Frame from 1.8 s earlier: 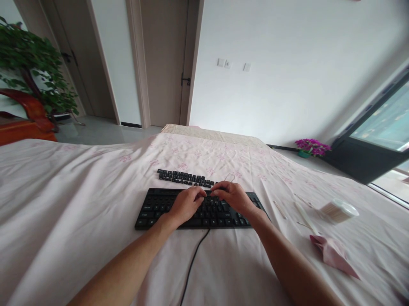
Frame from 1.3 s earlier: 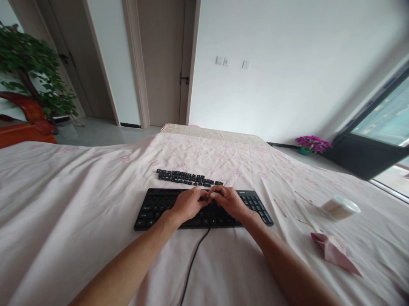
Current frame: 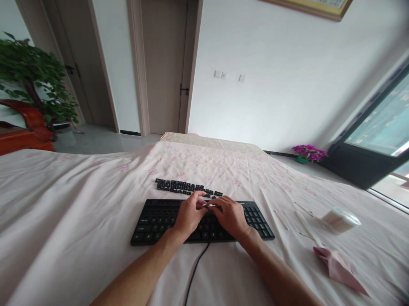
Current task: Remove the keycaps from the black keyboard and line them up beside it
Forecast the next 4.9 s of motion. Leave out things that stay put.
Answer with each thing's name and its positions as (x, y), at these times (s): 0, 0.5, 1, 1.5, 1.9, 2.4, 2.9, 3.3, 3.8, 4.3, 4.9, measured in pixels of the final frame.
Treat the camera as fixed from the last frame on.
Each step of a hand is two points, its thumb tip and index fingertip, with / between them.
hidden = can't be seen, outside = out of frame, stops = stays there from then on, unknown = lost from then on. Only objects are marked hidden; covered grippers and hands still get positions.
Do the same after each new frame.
wire keycap puller: (212, 206) (219, 182) (220, 183) (227, 192) (225, 202) (222, 205) (225, 207) (225, 207) (225, 206) (218, 201) (220, 183)
small black keycap: (205, 205) (208, 187) (208, 186) (211, 193) (211, 193) (211, 193) (211, 193) (211, 193) (211, 193) hidden hidden
small black keycap: hidden hidden hidden hidden hidden hidden hidden hidden (215, 208) (211, 199) (212, 187)
left hand: (206, 209)/(207, 195) (203, 210)/(209, 205) (203, 209)/(210, 205) (205, 211)/(210, 206) (207, 213)/(213, 209) (211, 214)/(213, 214) (218, 214)/(216, 216) (219, 211)/(216, 217) (215, 210)/(219, 204) (211, 209)/(210, 192) (210, 210)/(216, 211)
right hand: (211, 205)/(208, 205) (210, 185)/(210, 184) (209, 183)/(211, 186) (225, 186)/(216, 191) (220, 200)/(213, 208) (219, 203)/(213, 214) (221, 203)/(216, 215) (222, 204)/(217, 217) (225, 203)/(215, 205) (215, 205)/(214, 206) (215, 185)/(215, 185)

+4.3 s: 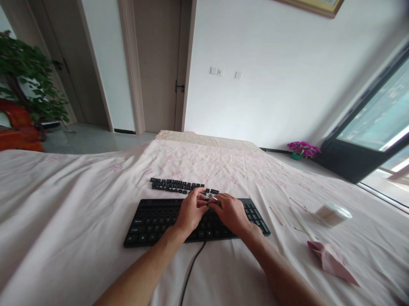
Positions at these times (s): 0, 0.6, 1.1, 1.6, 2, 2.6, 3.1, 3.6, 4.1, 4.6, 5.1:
wire keycap puller: (214, 199) (217, 180) (218, 181) (229, 191) (229, 203) (229, 206) (229, 210) (238, 210) (237, 198) (235, 206) (238, 196)
small black keycap: (207, 197) (208, 185) stops
large black Enter keycap: hidden hidden hidden hidden hidden hidden hidden (225, 219) (222, 208) (222, 205) (225, 199)
left hand: (207, 207)/(206, 190) (206, 208)/(212, 209) (206, 208)/(212, 208) (206, 209)/(212, 209) (206, 209)/(212, 210) (208, 212)/(216, 213) (218, 219)/(219, 218) (222, 217)/(220, 215) (220, 216)/(224, 209) (218, 210)/(221, 203) (217, 205)/(220, 205)
right hand: (211, 203)/(210, 204) (211, 182)/(211, 183) (209, 181)/(210, 184) (222, 189)/(217, 196) (225, 202)/(223, 210) (223, 204)/(220, 213) (222, 206)/(221, 216) (230, 206)/(225, 218) (234, 193)/(226, 193) (226, 213)/(223, 211) (227, 198)/(227, 197)

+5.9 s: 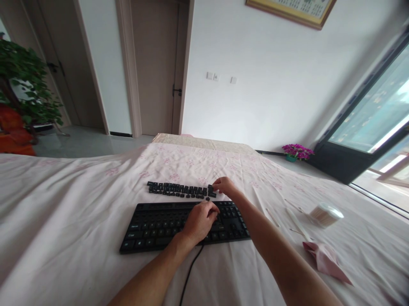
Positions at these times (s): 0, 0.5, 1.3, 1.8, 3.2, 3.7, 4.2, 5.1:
left hand: (214, 213)/(219, 213) (215, 206)/(220, 206) (134, 205)/(140, 199) (133, 208)/(140, 198) (133, 210)/(138, 198) (134, 208)/(140, 197) (135, 208)/(144, 198) (137, 209)/(145, 202)
right hand: (214, 188)/(213, 188) (225, 182)/(222, 186) (255, 219)/(257, 217) (260, 218)/(259, 217) (256, 216)/(257, 217) (256, 217)/(258, 211) (259, 217)/(259, 213) (260, 220)/(260, 213)

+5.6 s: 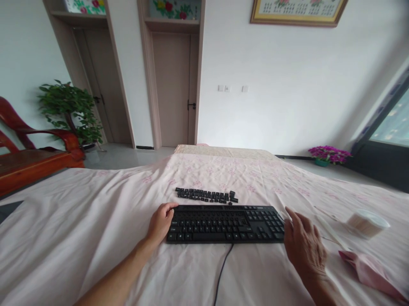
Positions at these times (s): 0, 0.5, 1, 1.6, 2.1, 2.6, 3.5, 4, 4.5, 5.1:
wire keycap puller: hidden (239, 199) (184, 207) (177, 212) (182, 212) (184, 210) (178, 215) (179, 215) (179, 215) (188, 179)
small black keycap: hidden hidden hidden hidden hidden (174, 219) (172, 215) (171, 216) (172, 215) (178, 183)
left hand: (172, 210)/(177, 205) (170, 212)/(177, 208) (171, 214)/(176, 210) (172, 221)/(176, 218) (177, 219)/(175, 223) (178, 220)/(178, 219) (173, 217)/(175, 211) (173, 221)/(176, 213) (174, 216)/(174, 215) (170, 209)/(173, 208)
right hand: (287, 221)/(287, 208) (234, 190)/(228, 195) (182, 203)/(181, 203) (173, 211)/(172, 214) (174, 216)/(173, 219) (178, 211)/(179, 214) (182, 213)/(175, 216) (177, 215)/(180, 218) (178, 215)/(177, 217) (183, 182)/(184, 183)

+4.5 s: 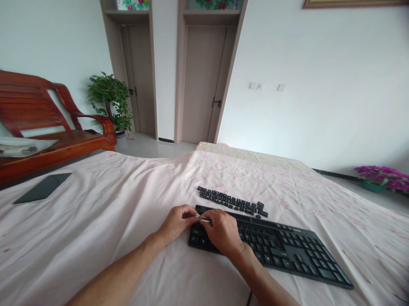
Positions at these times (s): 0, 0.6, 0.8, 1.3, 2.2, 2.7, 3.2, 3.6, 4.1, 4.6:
wire keycap puller: (204, 219) (213, 180) (211, 180) (209, 180) (218, 206) (214, 213) (214, 214) (215, 217) (216, 216) (207, 209)
small black keycap: (197, 218) (203, 183) (201, 184) stops
small black keycap: hidden hidden hidden hidden hidden hidden hidden hidden (207, 218) (201, 210)
left hand: (200, 219)/(199, 217) (196, 210)/(197, 209) (196, 210)/(198, 209) (196, 210)/(198, 209) (197, 216)/(202, 216) (204, 226)/(204, 228) (206, 227)/(203, 230) (208, 227)/(204, 230) (203, 220)/(207, 211) (205, 218)/(202, 203)
right hand: (204, 219)/(202, 221) (208, 182)/(208, 184) (206, 183)/(206, 184) (206, 184)/(205, 185) (213, 205)/(210, 209) (207, 213)/(204, 222) (208, 214)/(205, 226) (210, 215)/(206, 225) (214, 215)/(207, 216) (206, 215)/(205, 217)

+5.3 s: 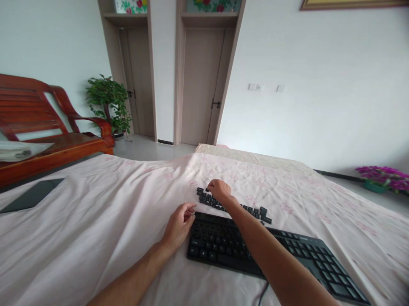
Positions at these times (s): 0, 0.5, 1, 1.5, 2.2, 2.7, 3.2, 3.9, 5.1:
wire keycap puller: (215, 185) (214, 186) (217, 198) (222, 219) (222, 232) (229, 221) (210, 221) (222, 187) (229, 206)
small black keycap: hidden hidden hidden hidden hidden (218, 231) (203, 220) (213, 191) (210, 196)
left hand: (193, 216)/(196, 206) (193, 215)/(196, 206) (193, 215)/(197, 208) (204, 229)/(211, 227) (212, 241)/(210, 240) (207, 229)/(210, 224) (205, 227)/(206, 212) (194, 215)/(197, 207) (200, 222)/(207, 218)

